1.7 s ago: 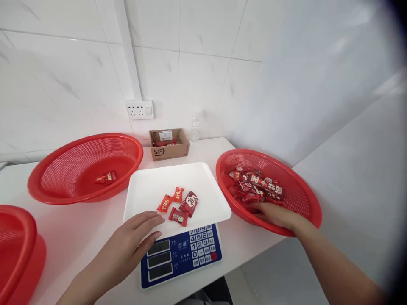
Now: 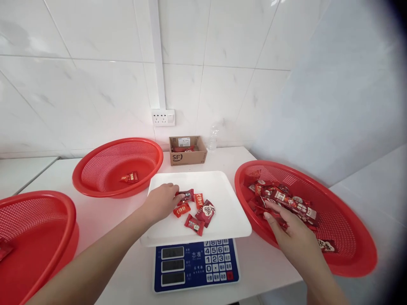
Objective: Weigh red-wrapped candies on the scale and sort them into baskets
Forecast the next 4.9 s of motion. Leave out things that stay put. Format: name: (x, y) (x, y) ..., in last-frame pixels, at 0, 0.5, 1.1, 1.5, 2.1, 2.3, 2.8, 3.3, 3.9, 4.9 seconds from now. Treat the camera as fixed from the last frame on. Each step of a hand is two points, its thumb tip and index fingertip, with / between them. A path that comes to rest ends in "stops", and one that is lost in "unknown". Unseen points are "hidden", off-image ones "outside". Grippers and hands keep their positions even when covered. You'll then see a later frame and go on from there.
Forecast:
large maroon candy packet: (205, 213) (207, 213) (199, 195) (199, 196) (202, 195) (200, 193) (196, 189) (199, 189) (195, 184) (192, 188)
dark red and black candy: (186, 196) (185, 193) hidden hidden (181, 181) (175, 188) hidden hidden (189, 203) (195, 206)
small red candy with white label: (194, 225) (192, 215) (190, 206) (191, 208) (197, 204) (202, 207) (205, 186) stops
orange-red candy: (182, 209) hidden hidden hidden hidden hidden (188, 209) (201, 203) (201, 203) (203, 196)
left hand: (182, 192)/(178, 197) (212, 230)/(213, 204) (197, 192)/(193, 174) (201, 216)/(195, 186) (204, 213)/(210, 198) (208, 197)/(205, 186) (191, 205)/(200, 183) (201, 190)/(200, 180) (189, 204)/(196, 188) (199, 197)/(195, 185)
right hand: (267, 211)/(264, 203) (262, 215)/(260, 206) (262, 215)/(259, 207) (262, 216)/(258, 208) stops

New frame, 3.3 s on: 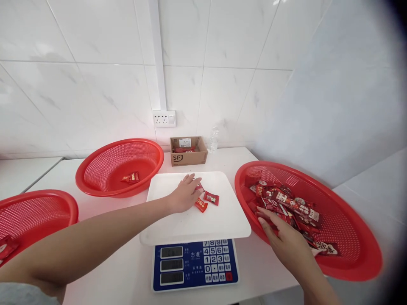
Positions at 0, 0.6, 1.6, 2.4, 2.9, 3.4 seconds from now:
orange-red candy: (201, 205) (201, 205) (204, 196) stops
left hand: (201, 190)/(200, 180) (189, 204)/(197, 188) (199, 197)/(195, 185) (138, 181)/(136, 178) unknown

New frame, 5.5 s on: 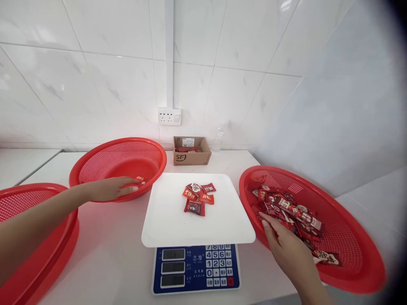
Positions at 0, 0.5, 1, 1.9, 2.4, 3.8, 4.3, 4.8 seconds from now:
dark red and black candy: (195, 208) (195, 208) (195, 208) (195, 208) (192, 219) (208, 260) (197, 232) (194, 223)
right hand: (265, 223)/(259, 215) (265, 223)/(259, 215) (264, 223)/(257, 215) (263, 221)/(256, 211) (204, 207)/(196, 196) (214, 278)/(217, 291) (201, 242)/(203, 258) (198, 230)/(198, 243)

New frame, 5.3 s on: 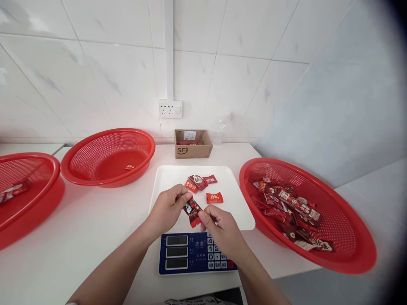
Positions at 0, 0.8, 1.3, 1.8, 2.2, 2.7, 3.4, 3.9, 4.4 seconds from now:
large maroon candy packet: (198, 181) (197, 180) (202, 188) (200, 195) (201, 198) (214, 179) (203, 191) (200, 195) (198, 195)
dark red and black candy: (192, 210) (185, 204) (185, 209) (185, 209) (185, 209) (185, 209) (187, 210) (176, 198) (181, 210)
small red candy with white label: (210, 180) (210, 180) (210, 180) (210, 180) (210, 180) (210, 180) (210, 180) (210, 180) (207, 193)
orange-red candy: (214, 197) (214, 197) (214, 197) (214, 197) (214, 197) (214, 197) (206, 212) (208, 212) (197, 209)
left hand: (190, 192)/(187, 202) (185, 192)/(187, 190) (189, 192)/(189, 181) (191, 191)/(192, 200) (193, 192)/(190, 206) (188, 197)/(188, 204) (189, 210)/(194, 212) (204, 234)/(212, 212) (192, 219)/(197, 206)
right hand: (200, 210)/(204, 228) (200, 190)/(199, 187) (213, 189)/(213, 194) (203, 199)/(208, 208) (206, 200)/(208, 210) (221, 182)/(217, 188) (208, 207)/(199, 202) (210, 196)/(200, 193) (211, 198)/(202, 190)

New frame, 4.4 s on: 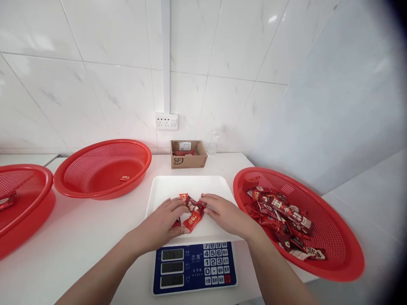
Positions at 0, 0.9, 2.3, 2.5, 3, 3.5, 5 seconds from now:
large maroon candy packet: (194, 206) (191, 213) (202, 211) (207, 211) (200, 215) (198, 218) (196, 219)
dark red and black candy: (177, 222) (172, 212) hidden (166, 202) (178, 202) (185, 211) hidden
small red candy with white label: (202, 203) (201, 211) (211, 202) (215, 199) (202, 199) (197, 197) (197, 203)
orange-red candy: (193, 220) (179, 216) hidden hidden (187, 222) (188, 228) hidden
orange-red candy: (184, 198) (184, 198) (185, 202) (182, 205) (173, 215) (175, 218) hidden
left hand: (188, 231)/(193, 217) (174, 216)/(178, 198) (186, 210)/(190, 197) (191, 220)/(202, 211) (180, 222)/(182, 201) (184, 226)/(188, 200) (200, 225)/(202, 205)
right hand: (206, 208)/(198, 201) (203, 218)/(193, 207) (209, 222)/(201, 207) (216, 212)/(207, 204) (206, 211)/(199, 199) (205, 211)/(197, 197) (253, 221)/(250, 211)

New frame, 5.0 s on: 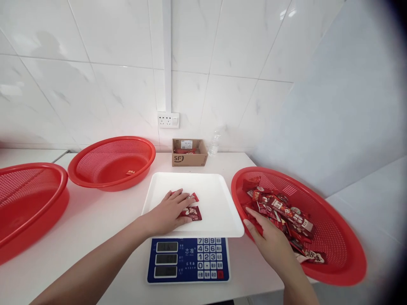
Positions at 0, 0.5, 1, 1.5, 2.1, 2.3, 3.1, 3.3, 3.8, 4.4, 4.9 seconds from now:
orange-red candy: hidden (169, 209) (166, 207) (168, 209) (177, 235) (172, 233) (172, 209) (169, 203) (168, 201) stops
round red plastic basket: (112, 163) (112, 163) (112, 163) (112, 163) (112, 163) (112, 163) (112, 163) (112, 163) (112, 163) (112, 163) (109, 174)
left hand: (194, 219)/(198, 201) (175, 221)/(180, 197) (166, 216)/(173, 204) (167, 215)/(175, 204) (171, 244)/(183, 224) (173, 238)/(167, 241) (167, 204)/(160, 218) (172, 204)/(173, 193) (194, 217)/(199, 206) (89, 167)/(64, 162) (77, 175)/(64, 174)
right hand: (248, 219)/(246, 209) (247, 223)/(244, 212) (247, 224)/(244, 212) (246, 224)/(245, 213) (176, 233)/(179, 240) (175, 227)/(182, 242) (184, 211)/(185, 222) (201, 209)/(200, 214) (212, 213)/(210, 214) (247, 214)/(246, 211) (243, 214)/(244, 212)

